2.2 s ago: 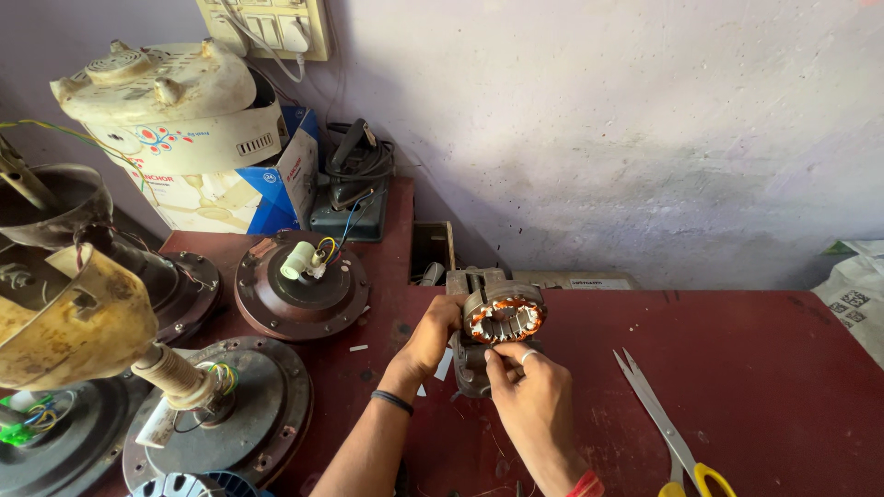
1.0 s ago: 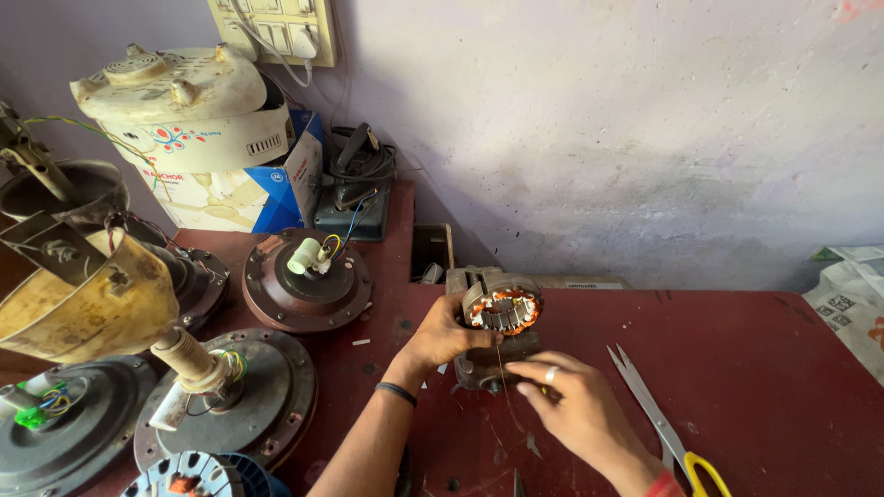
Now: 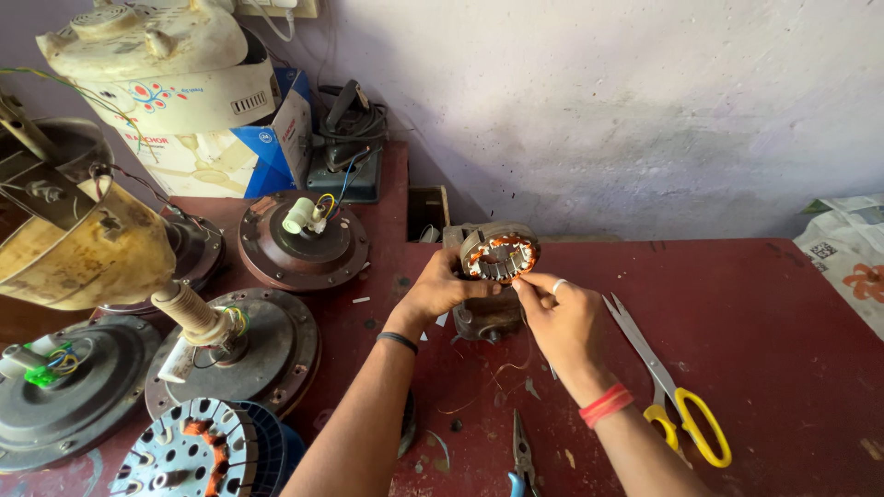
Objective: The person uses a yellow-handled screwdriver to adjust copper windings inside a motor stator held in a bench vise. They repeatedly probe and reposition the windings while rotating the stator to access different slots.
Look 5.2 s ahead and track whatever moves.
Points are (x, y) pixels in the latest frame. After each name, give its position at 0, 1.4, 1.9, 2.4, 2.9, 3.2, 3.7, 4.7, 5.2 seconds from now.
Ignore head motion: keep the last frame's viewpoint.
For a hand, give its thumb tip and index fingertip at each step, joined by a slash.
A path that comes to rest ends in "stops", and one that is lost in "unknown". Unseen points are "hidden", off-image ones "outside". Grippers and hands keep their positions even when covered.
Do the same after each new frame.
left hand: (497, 293)/(496, 266) (457, 269)/(492, 257) (456, 267)/(492, 257) (454, 264)/(465, 271) (456, 274)/(480, 266) (464, 283)/(482, 275) (462, 278)/(483, 268) (493, 293)/(494, 260) (501, 291)/(494, 259)
right hand: (519, 284)/(523, 276) (516, 281)/(518, 265) (492, 285)/(497, 279) (489, 291)/(493, 282) (489, 298)/(494, 291) (500, 294)/(503, 292) (506, 285)/(509, 288) (500, 295)/(498, 301) (485, 309)/(497, 305)

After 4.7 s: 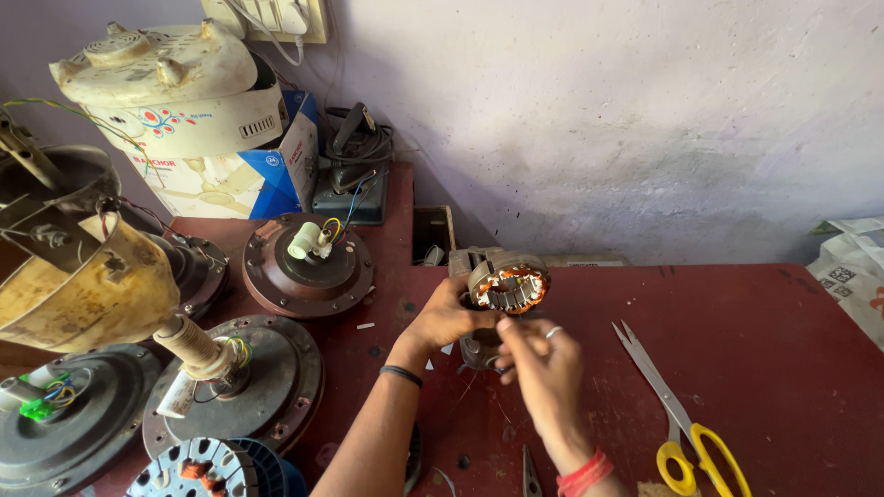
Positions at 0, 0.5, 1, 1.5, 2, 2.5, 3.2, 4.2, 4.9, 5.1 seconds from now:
yellow-handled screwdriver: hidden hidden (544, 353) (544, 353) (547, 360) (678, 421) (592, 413) (575, 417) (571, 414) (565, 410)
right hand: (509, 325)/(508, 330) (494, 339)/(507, 335) (507, 360)/(510, 348) (506, 407)/(504, 400) (549, 388)/(554, 375) (569, 343)/(574, 339) (524, 328)/(528, 321) (522, 328)/(527, 320) (525, 333)/(529, 318) (524, 324)/(526, 322)

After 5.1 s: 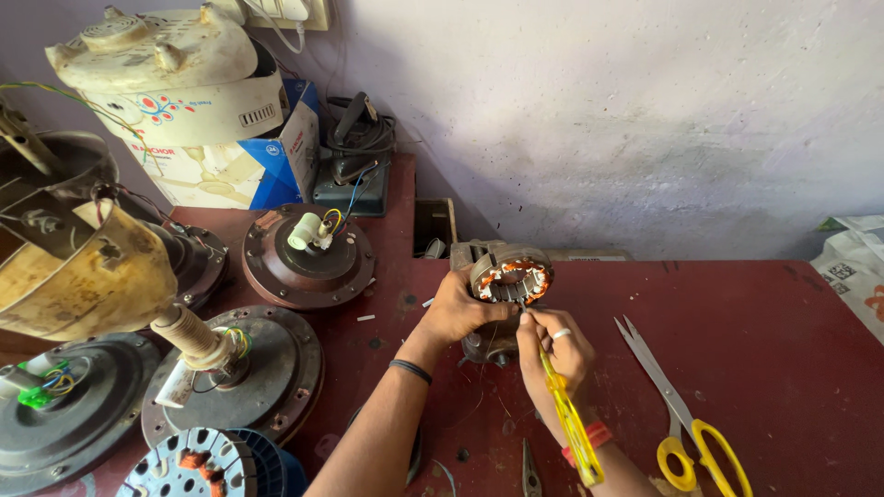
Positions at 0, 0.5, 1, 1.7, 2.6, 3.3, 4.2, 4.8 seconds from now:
yellow-handled screwdriver: (565, 406) (555, 397) (573, 412) (572, 401) (569, 403) (570, 408) (606, 404) (589, 404)
right hand: (525, 319)/(526, 317) (525, 311)/(528, 321) (531, 320)/(536, 335) (527, 316)/(531, 322) (527, 319)/(533, 329) (525, 321)/(529, 328) (529, 323)/(527, 329) (523, 322)/(521, 332)

